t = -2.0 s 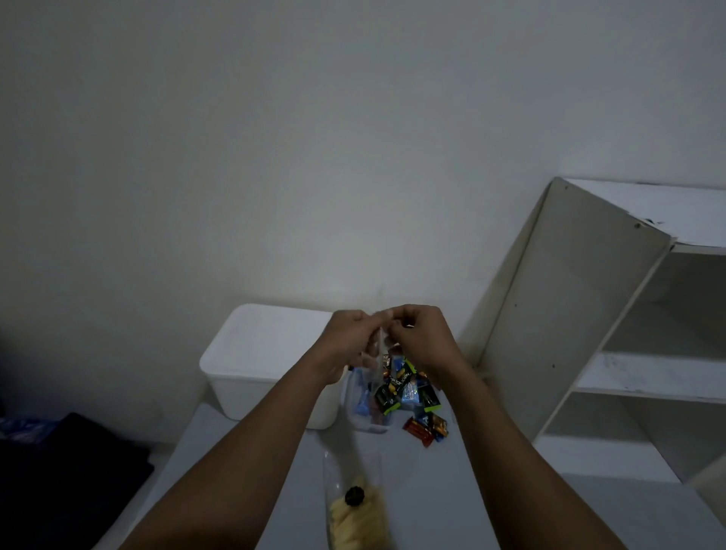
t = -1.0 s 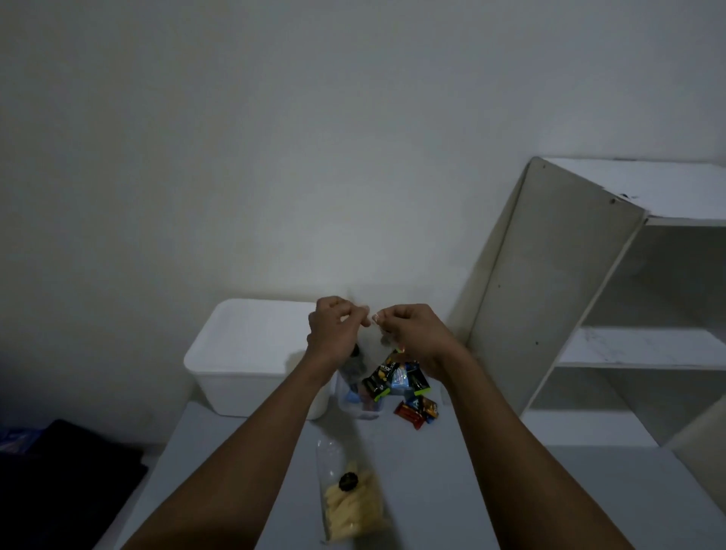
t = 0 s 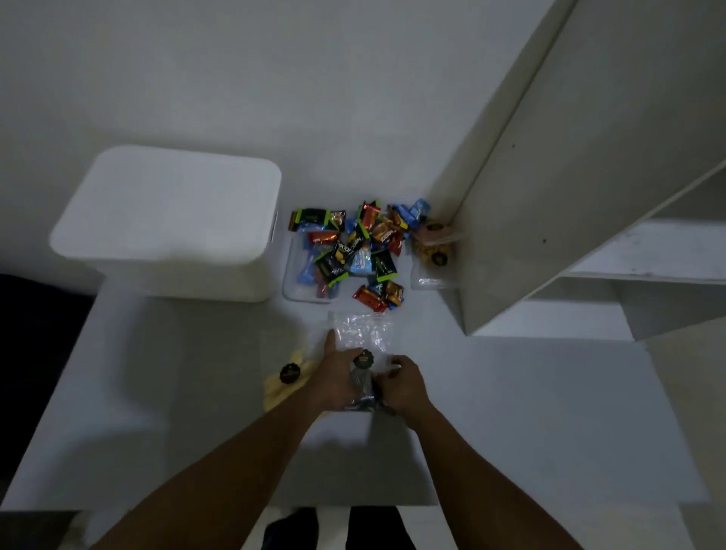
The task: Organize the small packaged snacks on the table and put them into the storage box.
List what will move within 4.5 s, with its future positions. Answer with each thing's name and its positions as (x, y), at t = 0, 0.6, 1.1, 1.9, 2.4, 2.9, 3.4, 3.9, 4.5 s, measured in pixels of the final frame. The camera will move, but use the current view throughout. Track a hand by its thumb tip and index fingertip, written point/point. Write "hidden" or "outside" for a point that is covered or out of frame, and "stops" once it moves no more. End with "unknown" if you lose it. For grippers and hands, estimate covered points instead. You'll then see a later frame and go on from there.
clear bag of orange snacks: (437, 232) (437, 232) (441, 227) (392, 236) (314, 199) (273, 152) (247, 165) (247, 173) (250, 170)
left hand: (374, 368)/(364, 330) (386, 317)/(381, 308) (431, 252)/(431, 248) (393, 198)/(390, 215) (293, 122)/(297, 125) (245, 51)/(262, 62) (238, 58)/(249, 67) (236, 66)/(243, 75) (244, 56)/(244, 70)
right hand: (376, 380)/(383, 366) (415, 291)/(414, 297) (446, 234)/(436, 235) (417, 200)/(410, 216) (347, 134)/(342, 155) (266, 57)/(276, 84) (260, 66)/(269, 94) (284, 86)/(288, 109) (307, 60)/(294, 87)

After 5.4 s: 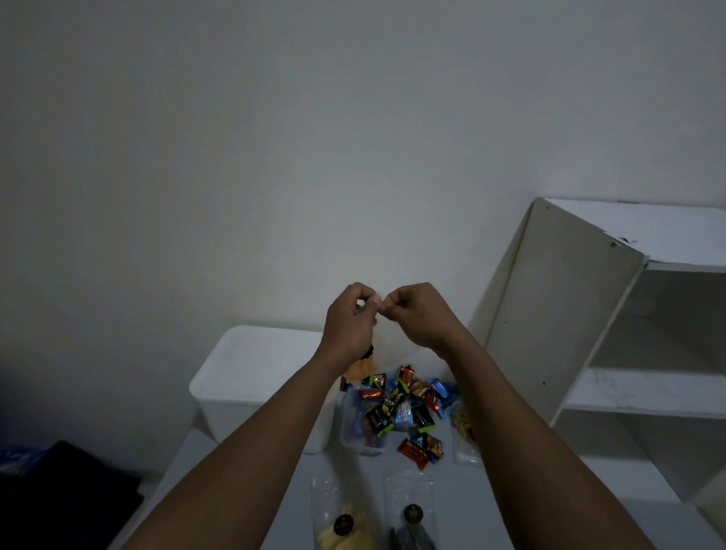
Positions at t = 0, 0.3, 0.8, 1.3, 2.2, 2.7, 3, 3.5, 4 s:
clear bag of orange snacks: (363, 354) (358, 348) (353, 368) (356, 393) (366, 365) (363, 375) (400, 399) (453, 501) (471, 535)
left hand: (373, 295)/(378, 303) (354, 288)/(359, 297) (361, 320)/(367, 329) (375, 332)/(369, 341) (371, 352)/(366, 337) (375, 352)/(354, 321) (406, 360)/(386, 350) (452, 502)/(433, 484) (462, 528)/(458, 529)
right hand: (379, 302)/(384, 317) (384, 319)/(386, 331) (386, 328)/(378, 348) (374, 344)/(366, 357) (380, 340)/(372, 342) (391, 355)/(387, 347) (402, 413)/(402, 408) (478, 511)/(475, 511) (489, 530)/(502, 530)

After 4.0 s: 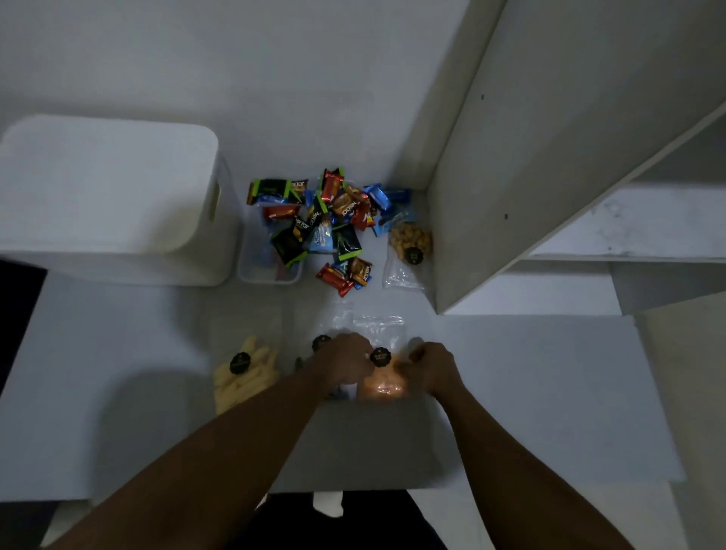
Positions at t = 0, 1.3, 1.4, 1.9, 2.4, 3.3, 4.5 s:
clear bag of golden-brown snack pieces: (410, 254) (399, 251) (386, 255) (314, 255) (197, 237) (159, 218) (135, 177)
left hand: (370, 363)/(368, 359) (383, 262)/(380, 279) (370, 262)/(364, 283) (236, 244)/(238, 234) (83, 163)/(108, 164) (28, 136)/(45, 143) outside
right hand: (399, 364)/(410, 368) (408, 241)/(413, 227) (390, 246)/(401, 224) (283, 241)/(291, 190) (115, 150)/(126, 115) (61, 137)/(92, 165) (45, 65)/(66, 82)

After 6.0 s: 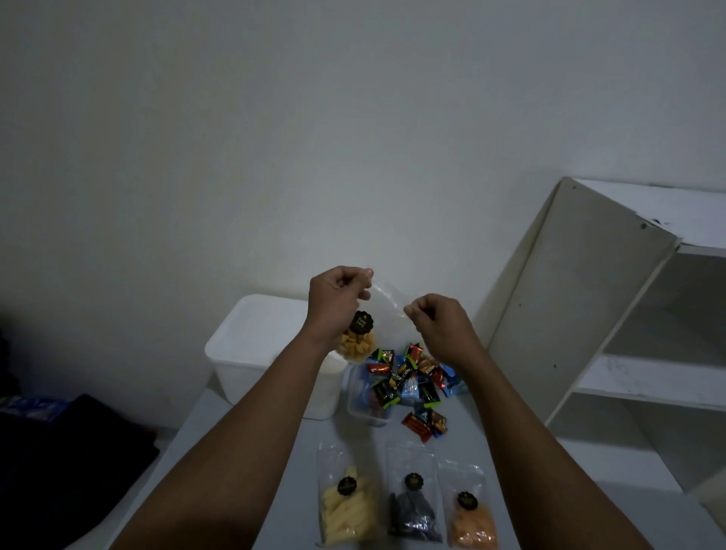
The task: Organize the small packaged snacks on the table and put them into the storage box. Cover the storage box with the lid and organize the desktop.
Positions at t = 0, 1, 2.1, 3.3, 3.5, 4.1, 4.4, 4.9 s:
clear bag of golden-brown snack pieces: (366, 324) (489, 487) (487, 500) hidden hidden hidden hidden hidden
white storage box lid: (277, 335) (277, 335) (277, 335) (277, 335) (277, 335) (291, 313) stops
left hand: (368, 271)/(370, 276) (487, 491)/(481, 469) (486, 505)/(472, 477) (359, 387)/(348, 382) (343, 378)/(328, 351) (333, 324)/(319, 314) (332, 321)/(318, 313) (259, 329)/(224, 333)
right hand: (407, 303)/(409, 317) (508, 497)/(515, 496) (499, 500)/(489, 490) (356, 383)/(362, 367) (333, 386)/(347, 354) (329, 385)/(340, 359) (361, 323)/(355, 322) (328, 311)/(341, 292)

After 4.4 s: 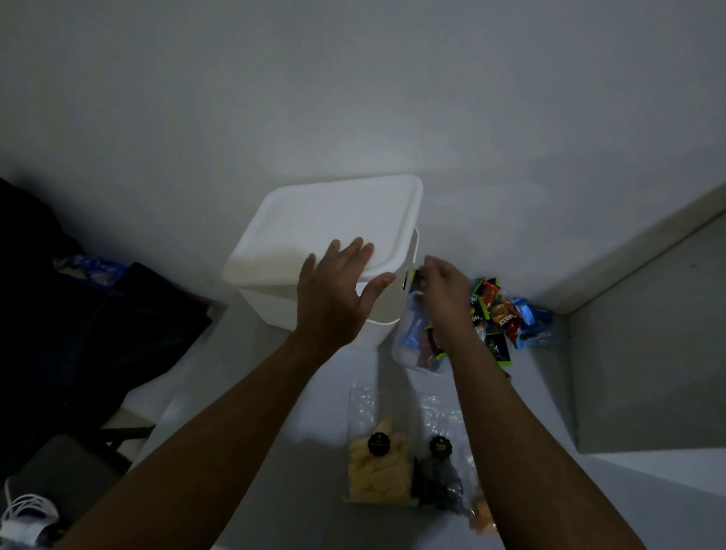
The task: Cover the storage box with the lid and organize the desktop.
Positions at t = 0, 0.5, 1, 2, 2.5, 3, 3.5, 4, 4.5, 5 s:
clear bag of dark snacks: (439, 462) (439, 462) (439, 462) (439, 462) (439, 462) (439, 462) (436, 465) (430, 461) (425, 457) (425, 421)
clear bag of yellow snack sticks: (379, 454) (379, 454) (379, 454) (379, 454) (379, 454) (379, 454) (378, 455) (386, 467) (377, 466) (389, 428)
white storage box lid: (327, 231) (332, 228) (268, 218) (245, 426) (249, 413) stops
left hand: (386, 272)/(366, 248) (283, 260)/(241, 252) (232, 281)/(177, 262) (196, 453)/(159, 420) (200, 449)/(183, 388) (287, 418)/(278, 376) (400, 414)/(373, 375) (440, 423)/(390, 384) (413, 417)/(398, 382) (390, 382)/(390, 385)
right hand: (427, 266)/(417, 261) (380, 250)/(404, 218) (350, 281)/(380, 215) (301, 479)/(326, 452) (284, 471)/(310, 446) (346, 430)/(365, 420) (440, 417)/(453, 408) (441, 418)/(461, 399) (451, 406)/(448, 409) (446, 391)/(445, 390)

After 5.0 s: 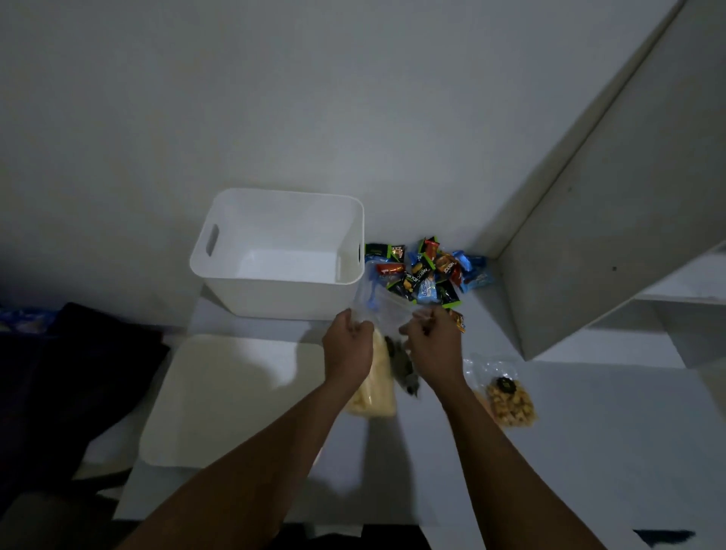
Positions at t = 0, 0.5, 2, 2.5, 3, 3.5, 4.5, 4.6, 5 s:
clear bag of dark snacks: (400, 352) (324, 223) (340, 261) (344, 266) (344, 266) (344, 266) hidden hidden hidden
clear bag of orange snacks: (476, 388) (476, 388) (476, 388) (476, 388) (476, 388) (469, 406) (459, 397) (461, 395) (476, 396)
clear bag of golden-brown snack pieces: (508, 395) (508, 395) (508, 395) (508, 395) (508, 395) (500, 391) (508, 409) (508, 412) (513, 382)
clear bag of yellow snack sticks: (372, 369) (281, 234) (334, 258) stops
left hand: (364, 326)/(365, 329) (261, 174)/(266, 174) (334, 224)/(341, 231) (333, 219)/(337, 228) (378, 261)/(383, 265) (475, 378)/(458, 366) (499, 426)/(455, 382) (506, 424)/(457, 380) (497, 407)/(478, 381)
right hand: (412, 321)/(411, 320) (364, 174)/(368, 167) (349, 222)/(355, 234) (353, 227)/(360, 220) (418, 306)/(420, 309) (513, 403)/(514, 412) (542, 430)/(534, 425) (544, 432)/(536, 430) (550, 417)/(540, 384)

